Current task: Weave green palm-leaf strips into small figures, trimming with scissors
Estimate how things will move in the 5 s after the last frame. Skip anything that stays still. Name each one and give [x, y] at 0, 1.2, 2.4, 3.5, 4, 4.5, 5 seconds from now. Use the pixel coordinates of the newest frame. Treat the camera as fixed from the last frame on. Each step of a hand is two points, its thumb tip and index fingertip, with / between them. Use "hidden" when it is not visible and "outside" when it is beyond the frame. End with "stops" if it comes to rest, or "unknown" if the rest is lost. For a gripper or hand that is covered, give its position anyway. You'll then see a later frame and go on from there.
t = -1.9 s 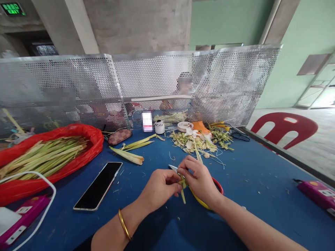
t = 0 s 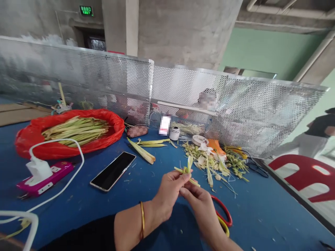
small woven leaf figure: [187, 172] [188, 173] [193, 196] [196, 193] [197, 183] [193, 175] [187, 172]
left hand: [192, 172]/[193, 176] [193, 174]/[191, 172] [201, 202]/[192, 207] [202, 188]/[200, 200] [199, 182]/[202, 185] [196, 179]/[194, 171] [188, 175]/[189, 168]
right hand: [181, 187]/[178, 188] [192, 182]/[194, 191] [194, 190]/[197, 195] [198, 178]/[202, 188] [203, 171]/[202, 176] [188, 185]/[184, 192] [193, 186]/[193, 194]

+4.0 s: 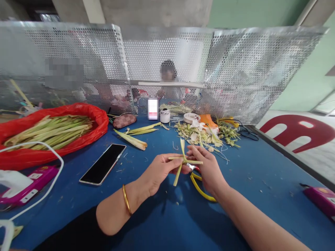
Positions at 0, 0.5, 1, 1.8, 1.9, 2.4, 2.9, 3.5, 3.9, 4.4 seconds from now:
small woven leaf figure: [184, 160] [180, 154] [174, 152] [178, 158] [175, 156] [180, 163] [182, 163] [182, 163] [179, 157] [180, 158]
left hand: [185, 159]/[190, 161] [182, 157]/[181, 150] [175, 155]/[177, 148] [182, 159]/[181, 154] [180, 157]/[179, 153] [184, 163]/[182, 170] [185, 161]/[181, 173] [184, 156]/[185, 167] [181, 157]/[182, 158] [180, 157]/[182, 163]
right hand: [190, 148]/[190, 153] [175, 165]/[172, 171] [180, 164]/[182, 171] [179, 167]/[184, 178] [179, 163]/[183, 173] [181, 158]/[183, 164] [182, 155]/[186, 164] [188, 149]/[185, 157] [180, 156]/[182, 159] [178, 158]/[181, 161]

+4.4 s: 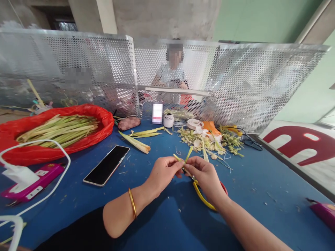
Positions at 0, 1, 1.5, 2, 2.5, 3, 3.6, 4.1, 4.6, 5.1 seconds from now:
small woven leaf figure: [184, 163] [184, 166] [188, 165] [187, 166] [183, 165] [187, 164] [188, 164] [184, 163] [186, 164] [195, 160]
left hand: [185, 162]/[186, 168] [185, 164]/[184, 169] [181, 156]/[187, 164] [188, 167]/[188, 173] [184, 169]/[181, 179] [187, 170]/[186, 179] [193, 168]/[189, 173] [186, 163]/[189, 171] [184, 161]/[187, 172] [153, 134]/[150, 131]
right hand: [183, 163]/[186, 167] [188, 159]/[188, 160] [192, 156]/[192, 162] [188, 159]/[185, 158] [184, 168]/[183, 167] [184, 165]/[187, 168] [186, 164]/[186, 166] [186, 164]/[185, 164] [188, 160]/[187, 160] unknown

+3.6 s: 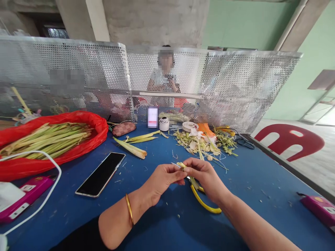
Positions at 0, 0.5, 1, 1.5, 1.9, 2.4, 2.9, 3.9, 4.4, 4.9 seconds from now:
small woven leaf figure: [184, 168] [182, 167] [184, 169] [192, 164] [197, 161] hidden hidden [192, 161] stops
wide folded pale husk: [132, 149] [132, 149] [132, 149] [132, 149] [132, 149] [132, 149] [134, 158] [163, 154] [160, 157] [165, 155]
long tapered green husk strip: [143, 140] [143, 140] [143, 140] [143, 140] [156, 134] [154, 139] [148, 141] stops
left hand: [189, 172]/[187, 177] [183, 167]/[186, 175] [181, 165]/[184, 176] [149, 139]/[146, 136] [151, 139]/[150, 137] [144, 139]/[150, 134] [136, 156]/[137, 160] [172, 164]/[165, 156] [175, 170]/[174, 169] [175, 171]/[175, 167]
right hand: [183, 168]/[183, 170] [182, 168]/[182, 169] [185, 163]/[184, 163] unknown

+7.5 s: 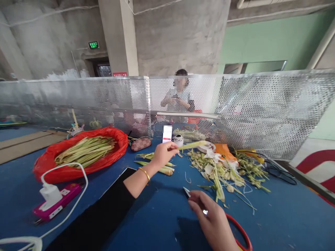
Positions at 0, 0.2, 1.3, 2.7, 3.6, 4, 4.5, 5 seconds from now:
narrow green husk strip: [192, 145] [212, 177] [178, 169] stops
long tapered green husk strip: [170, 165] [167, 165] [158, 167] [196, 194] [193, 211] [196, 211] [205, 193] [195, 212]
left hand: [177, 151]/[178, 149] [193, 180]/[192, 178] [160, 167]/[164, 163] [199, 191]/[202, 202] [197, 194]/[192, 208] [207, 209]/[202, 217] [194, 194]/[197, 204] [206, 204]/[200, 211]
right hand: [190, 200]/[188, 196] [208, 183]/[206, 182] [190, 202]/[189, 202] [212, 182]/[208, 180] [199, 196]/[199, 197] [207, 191]/[210, 199] [227, 178]/[229, 181] [201, 193]/[204, 199]

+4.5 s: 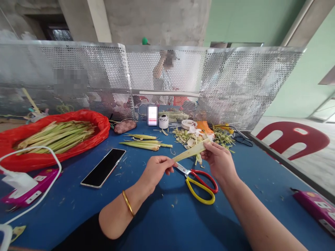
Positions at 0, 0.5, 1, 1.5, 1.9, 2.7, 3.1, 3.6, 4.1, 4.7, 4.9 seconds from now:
red and yellow scissors: [191, 176] [191, 176] [191, 176] [189, 176] [194, 178] [194, 185] [196, 182] [194, 198] stops
long tapered green husk strip: [183, 155] [174, 171] [167, 167] [165, 165] [163, 164] [170, 173] [162, 182] [157, 171] [165, 170] [174, 159] [177, 163]
left hand: [175, 160]/[177, 168] [185, 166]/[180, 173] [175, 160]/[170, 166] [173, 157]/[169, 163] [170, 157]/[170, 160] [179, 168]/[179, 171] [177, 164]/[176, 169] [168, 155]/[167, 157] [165, 150]/[162, 156] [166, 152]/[163, 153] [174, 161]/[175, 154]
right hand: [202, 144]/[204, 146] [181, 158]/[184, 163] [194, 147]/[195, 144] [206, 190]/[194, 173] [196, 189]/[191, 173] [189, 190]/[190, 186] [191, 188]/[190, 183] [194, 188]/[200, 192] [183, 144]/[181, 144] [190, 164]/[188, 168] [189, 166]/[187, 170]

